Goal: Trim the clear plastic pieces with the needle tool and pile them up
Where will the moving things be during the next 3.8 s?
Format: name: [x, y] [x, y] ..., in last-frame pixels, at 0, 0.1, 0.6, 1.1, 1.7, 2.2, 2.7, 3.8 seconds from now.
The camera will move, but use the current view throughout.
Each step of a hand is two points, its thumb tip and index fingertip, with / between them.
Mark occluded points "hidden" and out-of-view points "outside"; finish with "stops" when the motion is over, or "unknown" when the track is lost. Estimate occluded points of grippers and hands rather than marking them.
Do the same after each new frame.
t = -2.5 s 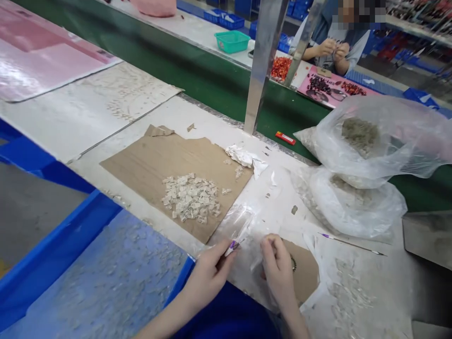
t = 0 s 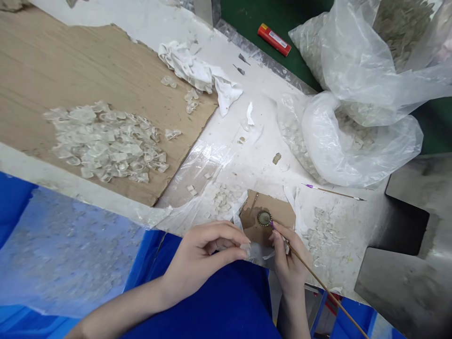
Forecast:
needle tool with wooden handle and purple-and-black twin tip: [312, 274] [312, 274] [316, 286] [321, 303] [323, 295] [328, 282] [315, 304] hidden
small clear plastic piece: [249, 250] [248, 251] [250, 264] [253, 270] [246, 257] [249, 255] [249, 264] [249, 262]
left hand: [246, 250]/[255, 247] [246, 250]/[253, 247] [260, 269]/[257, 268] [256, 278]/[251, 281] [256, 257]/[250, 261] [259, 255]/[251, 257] [261, 262]/[248, 263] [256, 269]/[257, 259]

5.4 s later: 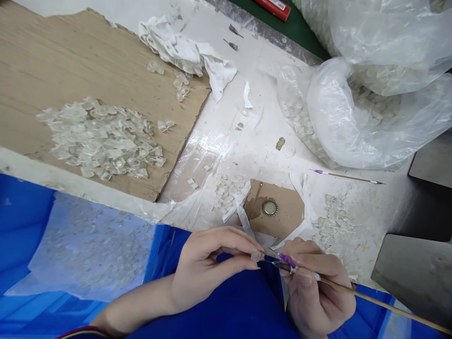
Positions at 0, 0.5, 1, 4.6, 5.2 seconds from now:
needle tool with wooden handle and purple-and-black twin tip: [340, 287] [340, 283] [340, 280] [333, 272] [334, 286]

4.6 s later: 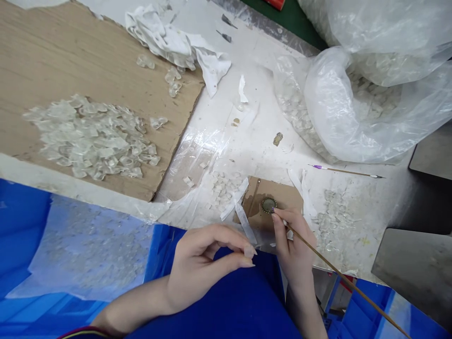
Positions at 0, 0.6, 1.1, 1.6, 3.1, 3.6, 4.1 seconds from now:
needle tool with wooden handle and purple-and-black twin tip: [333, 268] [334, 283] [406, 323] [335, 246] [318, 288] [322, 300] [323, 319]
small clear plastic piece: [249, 251] [251, 253] [252, 251] [267, 253] [279, 280] [276, 299] [276, 316]
left hand: [265, 257]/[255, 258] [265, 261]/[256, 261] [263, 256]/[252, 257] [276, 258]/[268, 263] [247, 275]/[270, 273] [259, 299]/[281, 300] [252, 302]/[282, 295]
right hand: [275, 214]/[268, 216] [287, 262]/[274, 252] [369, 253]/[364, 234] [328, 226]/[323, 228] [286, 291]/[294, 279] [278, 302]/[285, 282] [279, 329]/[285, 327]

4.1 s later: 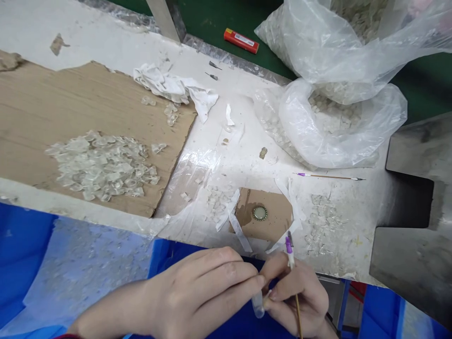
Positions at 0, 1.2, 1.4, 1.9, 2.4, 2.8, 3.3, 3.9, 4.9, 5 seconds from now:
needle tool with wooden handle and purple-and-black twin tip: [297, 301] [292, 294] [304, 283] [290, 278] [304, 273] [314, 258] [333, 283] [339, 286] [328, 258] [326, 270]
small clear plastic piece: [258, 303] [244, 299] [230, 280] [229, 255] [227, 245] [242, 272] [241, 287] [242, 284] [246, 268] [247, 271]
left hand: [237, 291]/[265, 287] [256, 318]/[255, 289] [249, 293]/[241, 274] [235, 251]/[237, 251] [238, 254]/[244, 234] [265, 297]/[262, 258] [261, 311]/[259, 271] [264, 305]/[259, 272] [266, 284]/[258, 260] [271, 291]/[262, 265]
right hand: [260, 315]/[265, 311] [253, 307]/[245, 304] [296, 275]/[268, 250] [268, 225]/[260, 225] [273, 232]/[272, 229] [303, 264]/[295, 265] [293, 286]/[281, 287] [294, 284]/[284, 282] [297, 245]/[291, 251] [298, 264]/[291, 269]

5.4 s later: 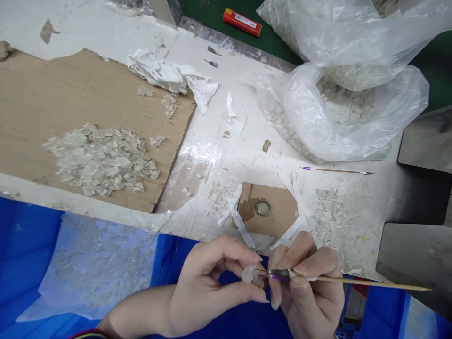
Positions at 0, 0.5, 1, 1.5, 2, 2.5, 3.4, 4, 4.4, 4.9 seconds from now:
needle tool with wooden handle and purple-and-black twin tip: [345, 281] [349, 287] [328, 275] [308, 273] [341, 286] [344, 297] [340, 299] [306, 290] [305, 296] [304, 296]
small clear plastic piece: [251, 276] [250, 276] [251, 271] [241, 261] [254, 267] [256, 271] [256, 270] [261, 280] [262, 285] [264, 287]
left hand: [274, 300]/[266, 267] [268, 301]/[267, 264] [269, 294]/[269, 262] [261, 277]/[257, 248] [278, 291]/[266, 258] [280, 301]/[271, 264] [281, 303]/[275, 261] [278, 308]/[288, 270] [276, 310]/[291, 272] [275, 309]/[294, 274]
right hand: [299, 274]/[297, 279] [296, 280]/[295, 282] [316, 257]/[291, 230] [275, 223]/[270, 221] [308, 270]/[301, 273] [306, 276]/[300, 280] [303, 281]/[296, 279] [280, 282]/[269, 286] [273, 294]/[265, 298] [272, 297]/[268, 312]

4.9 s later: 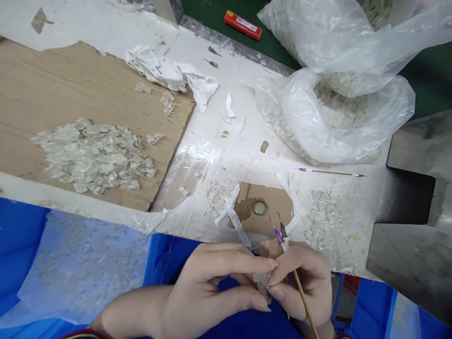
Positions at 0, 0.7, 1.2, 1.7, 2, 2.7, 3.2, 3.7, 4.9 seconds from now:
needle tool with wooden handle and purple-and-black twin tip: [300, 289] [300, 290] [299, 294] [300, 293] [301, 294] [299, 289] [299, 291] [297, 294] [294, 303]
small clear plastic piece: [262, 282] [264, 289] hidden hidden hidden [264, 290] [266, 295] [257, 284] [256, 282]
left hand: [273, 302]/[291, 268] [272, 301]/[285, 278] [255, 280]/[286, 280] [258, 281]/[297, 276] [260, 289]/[298, 278] [271, 304]/[288, 284] [269, 308]/[284, 294] [276, 309]/[271, 285] [269, 306]/[274, 280]
right hand: [270, 291]/[266, 306] [269, 286]/[271, 298] [263, 284]/[262, 296] [268, 285]/[262, 291] [268, 286]/[263, 294] [272, 300]/[277, 308] [273, 297]/[278, 308] [270, 287]/[259, 292] [271, 284]/[255, 285]

